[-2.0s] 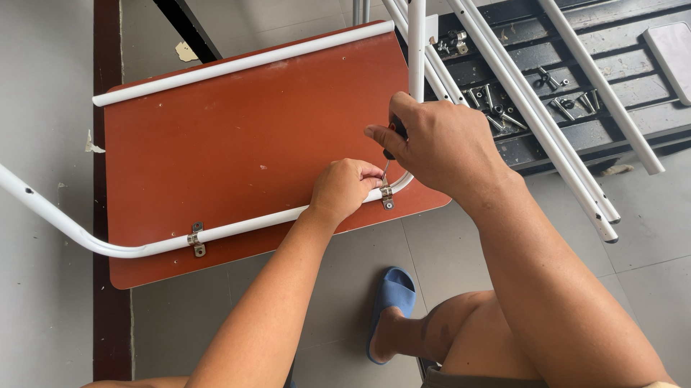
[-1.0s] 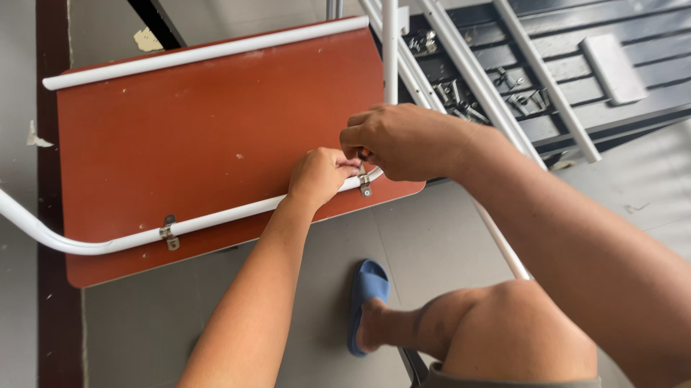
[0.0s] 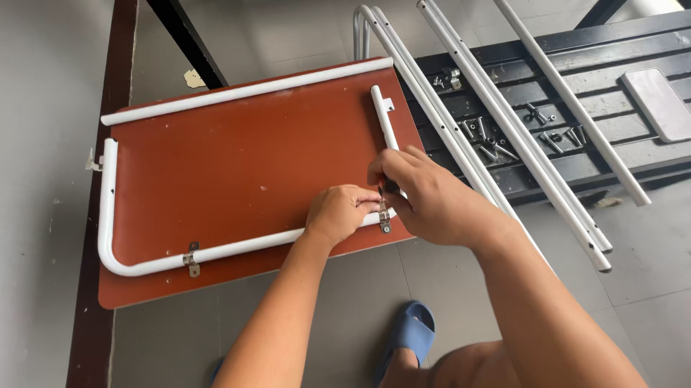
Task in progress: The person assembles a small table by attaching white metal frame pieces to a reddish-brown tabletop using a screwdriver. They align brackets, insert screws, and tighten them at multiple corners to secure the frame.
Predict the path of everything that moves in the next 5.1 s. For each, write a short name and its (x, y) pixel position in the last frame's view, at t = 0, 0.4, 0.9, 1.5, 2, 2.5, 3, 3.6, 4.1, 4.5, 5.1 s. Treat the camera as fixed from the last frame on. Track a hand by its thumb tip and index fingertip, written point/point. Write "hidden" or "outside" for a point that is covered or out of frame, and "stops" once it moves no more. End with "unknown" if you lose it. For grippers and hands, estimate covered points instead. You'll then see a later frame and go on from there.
black and orange screwdriver: (388, 186) (388, 156) (388, 160) (388, 158) (377, 160) (386, 154) (385, 154) (392, 151) (394, 146) (410, 140) (396, 179)
left hand: (380, 195)/(381, 187) (377, 196)/(377, 191) (377, 195)/(378, 190) (378, 195)/(378, 191) (379, 196)/(377, 194) (377, 197)/(381, 193) (379, 198)/(384, 192) (377, 199)/(380, 189) (382, 194)/(373, 194) (374, 188)/(361, 193) (343, 194)/(352, 198)
right hand: (384, 189)/(375, 168) (379, 166)/(378, 133) (381, 168)/(393, 124) (377, 166)/(383, 114) (378, 164)/(377, 132) (385, 158)/(382, 128) (384, 155)/(380, 125) (382, 156)/(388, 131) (383, 149)/(398, 120) (411, 132)/(423, 94) (394, 183)/(396, 149)

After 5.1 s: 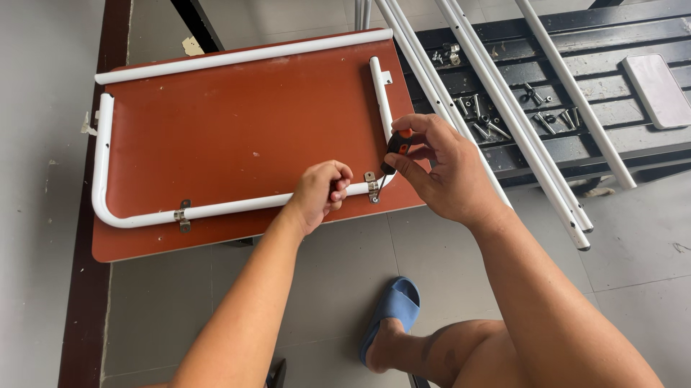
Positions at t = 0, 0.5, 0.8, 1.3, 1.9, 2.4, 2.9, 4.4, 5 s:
black and orange screwdriver: (393, 156) (392, 160) (388, 166) (391, 172) (382, 175) stops
left hand: (341, 174)/(349, 178) (375, 202)/(371, 197) (376, 198)/(374, 197) (376, 200)/(374, 201) (377, 202)/(376, 200) (376, 201)/(377, 196) (376, 203)/(376, 199) (376, 202)/(373, 198) (375, 202)/(379, 197)
right hand: (391, 160)/(395, 126) (396, 166)/(394, 134) (374, 182)/(376, 148) (384, 174)/(393, 152) (383, 175)/(378, 150) (394, 162)/(395, 146) (390, 166)/(379, 153) (391, 169)/(378, 143) (384, 178)/(374, 151)

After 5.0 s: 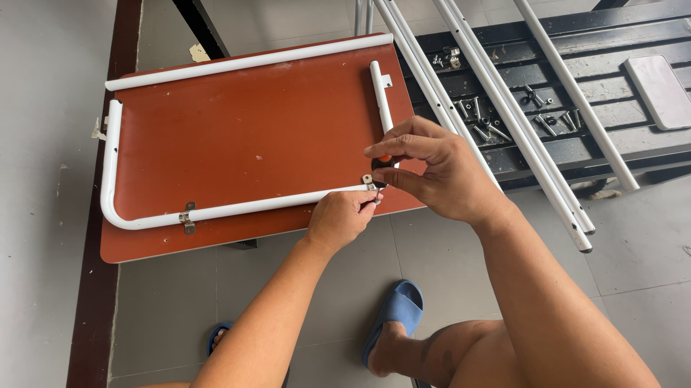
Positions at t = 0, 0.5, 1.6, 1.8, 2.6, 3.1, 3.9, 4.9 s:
black and orange screwdriver: (381, 172) (383, 175) (382, 163) (384, 163) (426, 136) (451, 188) (468, 199) (393, 188)
small metal saddle bracket: (369, 184) (367, 186) (365, 183) (365, 184) (364, 188) (374, 187) (359, 190) (348, 155)
small metal saddle bracket: (188, 218) (188, 218) (188, 218) (188, 218) (188, 218) (193, 205) (182, 216) (332, 157)
left hand: (375, 202)/(379, 197) (377, 203)/(372, 205) (373, 202)/(367, 201) (376, 202)/(365, 202) (354, 190)/(348, 197) (188, 181)/(193, 191) (203, 221)/(196, 215) (336, 170)/(340, 152)
right hand: (382, 179)/(371, 153) (387, 180)/(375, 155) (380, 177)/(365, 142) (377, 178)/(365, 146) (428, 137)/(408, 98) (375, 197)/(369, 179) (354, 199)/(362, 177) (348, 163)/(353, 156)

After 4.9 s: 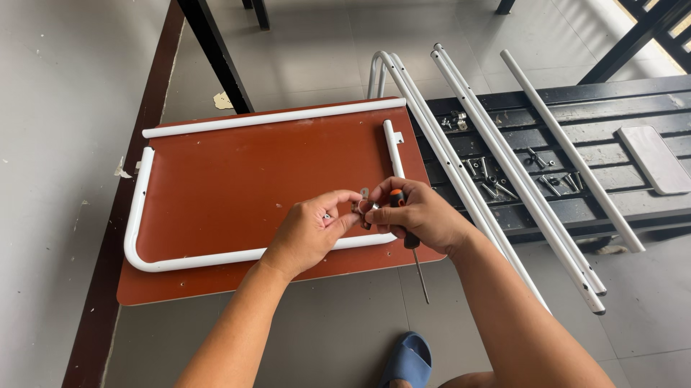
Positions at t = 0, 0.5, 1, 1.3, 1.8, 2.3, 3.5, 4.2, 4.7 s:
black and orange screwdriver: (410, 237) (414, 237) (411, 236) (419, 225) (463, 209) (488, 196) (484, 199) (478, 198) (479, 200)
small metal saddle bracket: (368, 205) (378, 209) (385, 212) (401, 197) (454, 175) (461, 139) (479, 145) stops
small metal saddle bracket: (361, 213) (378, 222) (383, 225) (397, 205) (460, 171) (466, 135) (479, 146) stops
left hand: (356, 218)/(360, 201) (371, 221)/(370, 201) (381, 233)/(366, 213) (399, 212)/(397, 211) (455, 189)/(450, 177) (461, 146)/(452, 140) (443, 133)/(445, 135) (447, 144)/(448, 145) (447, 146)/(447, 147)
right hand: (368, 213)/(373, 205) (375, 204)/(376, 199) (379, 209)/(372, 196) (395, 195)/(397, 183) (464, 169)/(463, 165) (514, 164)/(517, 161) (500, 163)/(503, 160) (491, 164)/(491, 163) (490, 165)/(492, 164)

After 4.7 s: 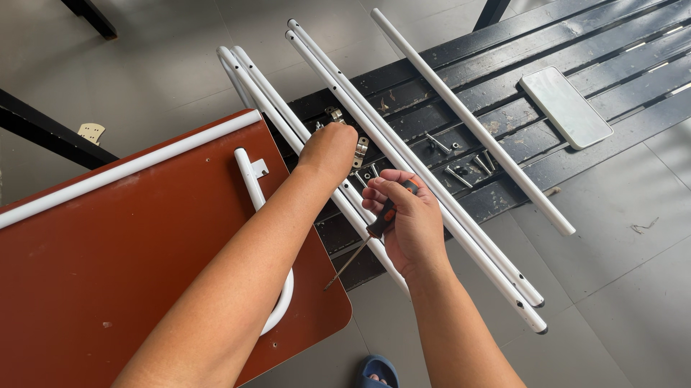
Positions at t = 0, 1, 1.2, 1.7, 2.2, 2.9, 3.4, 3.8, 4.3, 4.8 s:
black and orange screwdriver: (378, 228) (380, 229) (379, 232) (379, 231) (378, 232) (368, 224) (335, 240) (318, 245) (330, 232) (293, 246)
white U-shaped metal tube: (276, 315) (276, 315) (276, 315) (276, 315) (276, 315) (276, 315) (276, 315) outside outside outside
straight white edge strip: (112, 175) (112, 175) (112, 175) (112, 175) (112, 175) (112, 175) (112, 175) (112, 175) (112, 175) (128, 174)
left hand: (342, 148)/(343, 149) (349, 155)/(353, 139) (350, 156)/(356, 138) (350, 159)/(357, 141) (343, 138)/(354, 132) (245, 245)/(250, 232) outside/(114, 387) outside/(90, 385) outside outside
right hand: (380, 179)/(385, 174) (380, 181)/(384, 175) (379, 181)/(385, 176) (378, 182)/(383, 177) (376, 184)/(381, 179) (398, 170)/(392, 171) (340, 228)/(357, 214) (341, 253)/(355, 233) (358, 244)/(372, 224) (170, 195)/(154, 169)

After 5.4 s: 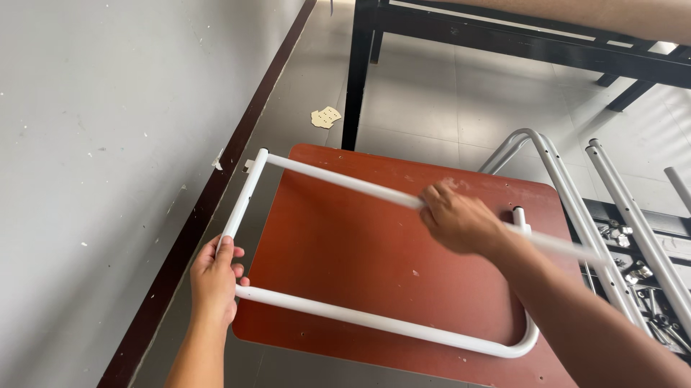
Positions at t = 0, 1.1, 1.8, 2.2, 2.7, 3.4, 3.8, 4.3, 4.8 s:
white U-shaped metal tube: (373, 321) (332, 248) (395, 257) (443, 277) (445, 271) (422, 267) (461, 286) (452, 285) (460, 281)
straight white edge strip: (426, 205) (366, 243) (533, 264) (457, 270) (481, 276) (492, 280) (494, 292) stops
left hand: (227, 239)/(236, 237) (347, 251)/(342, 237) (394, 210)/(403, 204) (433, 225)/(441, 228) (440, 224)/(452, 225) (427, 230)/(409, 216) (463, 263)/(445, 260) (461, 256)/(436, 231) (466, 279)/(444, 235)
right hand: (425, 212)/(428, 203) (376, 301)/(394, 299) (531, 294)/(529, 292) (469, 295)/(467, 290) (484, 295)/(490, 274) (489, 279)/(503, 261) (486, 285)/(504, 267) (490, 294)/(503, 278) (488, 296)/(506, 274)

